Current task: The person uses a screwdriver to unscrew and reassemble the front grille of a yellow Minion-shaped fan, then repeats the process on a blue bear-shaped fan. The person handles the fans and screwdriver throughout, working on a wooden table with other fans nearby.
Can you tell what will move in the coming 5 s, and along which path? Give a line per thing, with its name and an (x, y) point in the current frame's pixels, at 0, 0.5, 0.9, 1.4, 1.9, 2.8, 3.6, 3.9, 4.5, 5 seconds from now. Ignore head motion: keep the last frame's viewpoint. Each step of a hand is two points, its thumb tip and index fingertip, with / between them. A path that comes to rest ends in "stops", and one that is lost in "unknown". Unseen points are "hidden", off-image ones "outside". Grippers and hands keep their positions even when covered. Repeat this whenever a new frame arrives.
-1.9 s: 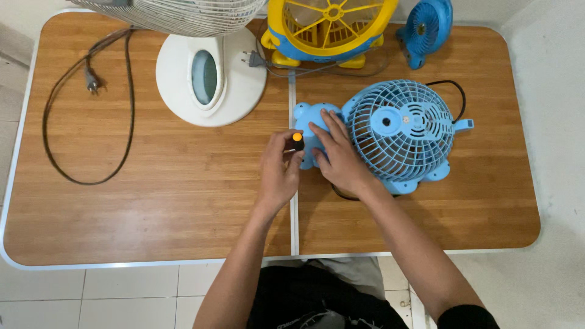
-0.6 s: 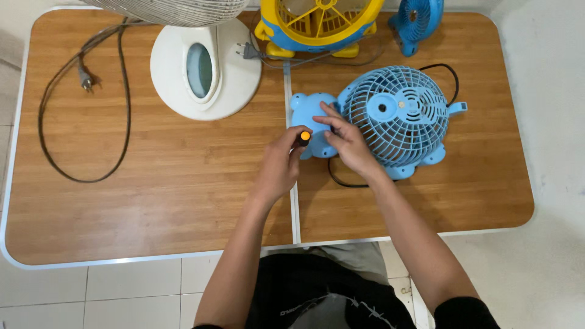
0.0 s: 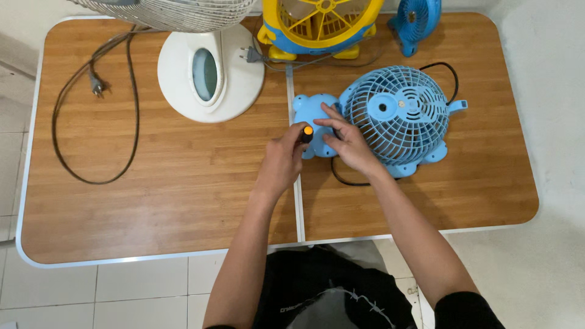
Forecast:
light blue bear-shaped fan: (383, 121) (376, 110) (379, 121) stops
left hand: (304, 145)/(306, 124) (306, 149)/(308, 125) (300, 146)/(302, 124) (300, 150)/(306, 129) (304, 148)/(300, 139) (301, 146)/(315, 133) (313, 137)/(297, 130) (306, 146)/(322, 120) (323, 131)/(303, 127) (309, 134)/(319, 121)
right hand: (323, 138)/(313, 123) (322, 140)/(308, 124) (320, 146)/(307, 118) (312, 147)/(312, 125) (307, 155)/(308, 136) (306, 150)/(304, 139) (305, 152)/(303, 140) (308, 148)/(303, 141) (306, 151)/(304, 132) (307, 148)/(303, 140)

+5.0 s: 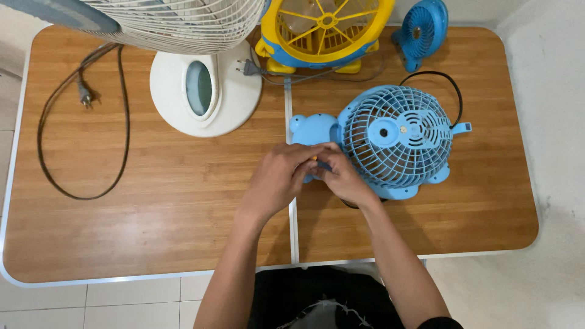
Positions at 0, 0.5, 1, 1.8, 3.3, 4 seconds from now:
black and orange screwdriver: (312, 161) (309, 161) (309, 160) (309, 153) (302, 153) (301, 151)
left hand: (311, 164)/(322, 150) (311, 167)/(314, 151) (319, 166)/(308, 155) (314, 153)/(314, 133) (305, 161)/(313, 146) (327, 152)/(309, 129)
right hand: (308, 170)/(305, 161) (307, 175)/(305, 154) (305, 173)/(305, 162) (306, 169)/(302, 152) (307, 169)/(302, 148) (304, 169)/(303, 147)

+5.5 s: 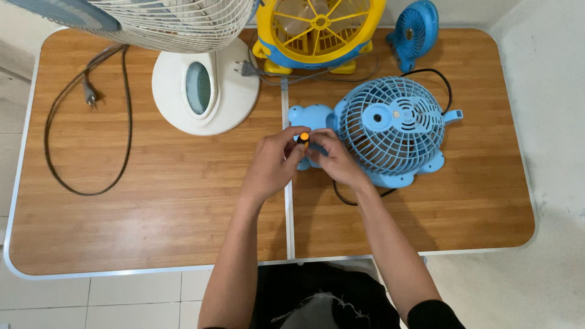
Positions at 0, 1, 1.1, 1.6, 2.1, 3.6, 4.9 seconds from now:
black and orange screwdriver: (303, 140) (308, 135) (309, 134) (306, 134) (304, 135) (321, 141) (326, 149)
left hand: (304, 145)/(308, 130) (299, 167)/(297, 154) (299, 170)/(295, 160) (298, 165)/(295, 163) (296, 155)/(292, 153) (267, 158)/(263, 142) (326, 158)/(331, 139)
right hand: (305, 151)/(301, 141) (308, 149)/(300, 141) (308, 149)/(300, 141) (308, 151)/(300, 146) (307, 150)/(300, 147) (316, 150)/(312, 144) (330, 150)/(338, 142)

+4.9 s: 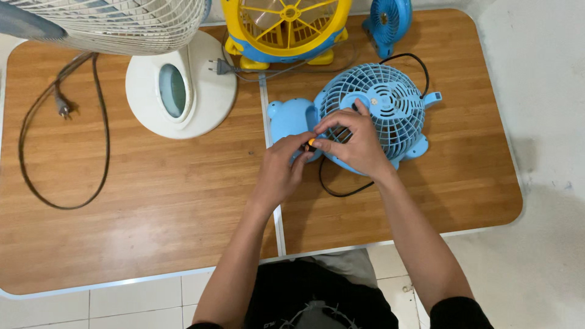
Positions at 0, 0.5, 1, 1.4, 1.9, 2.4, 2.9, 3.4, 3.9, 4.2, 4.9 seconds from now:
right hand: (314, 146)/(321, 136) (313, 151)/(322, 142) (313, 152)/(317, 145) (314, 152)/(315, 145) (310, 153)/(310, 141) (315, 146)/(304, 145) (310, 152)/(306, 145) (315, 155)/(310, 135) (310, 153)/(302, 144) (315, 147)/(303, 138) (312, 148)/(307, 140)

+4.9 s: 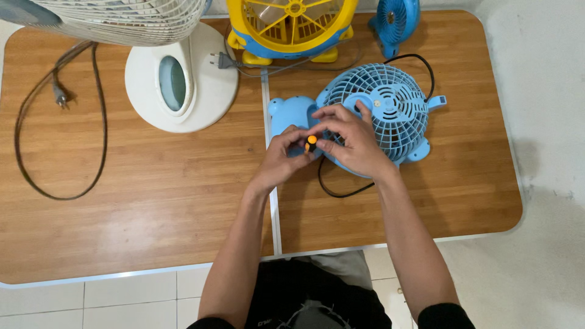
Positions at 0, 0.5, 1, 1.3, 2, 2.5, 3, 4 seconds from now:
left hand: (316, 156)/(319, 139) (315, 154)/(313, 140) (314, 159)/(321, 134) (311, 154)/(320, 140) (315, 155)/(319, 135) (315, 156)/(315, 142) (321, 157)/(307, 144) (311, 154)/(312, 140)
right hand: (314, 145)/(309, 137) (312, 153)/(315, 134) (317, 150)/(311, 137) (319, 151)/(309, 132) (313, 150)/(305, 137) (318, 150)/(307, 125) (307, 158)/(315, 140) (324, 148)/(311, 131)

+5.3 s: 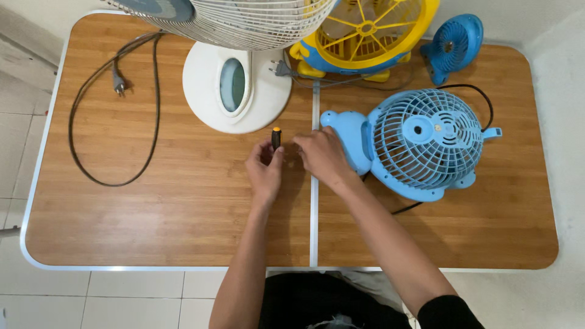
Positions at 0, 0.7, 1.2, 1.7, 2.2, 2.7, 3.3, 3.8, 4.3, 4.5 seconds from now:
light blue bear-shaped fan: (411, 144) (411, 144) (416, 145) (424, 154) (434, 171) stops
black and orange screwdriver: (276, 143) (281, 147) (269, 147) (273, 146) (276, 142) (347, 124) (351, 127) (355, 127) stops
left hand: (280, 148)/(277, 143) (286, 153)/(280, 146) (275, 152)/(271, 150) (277, 152)/(273, 149) (281, 147)/(277, 143) (348, 135)/(350, 105) (345, 135)/(358, 112) (348, 132)/(363, 112) stops
right hand: (303, 151)/(295, 143) (306, 149)/(299, 138) (332, 131)/(339, 114) (343, 150)/(345, 134) (354, 157)/(356, 141) (350, 158)/(355, 146) (352, 155)/(354, 141) stops

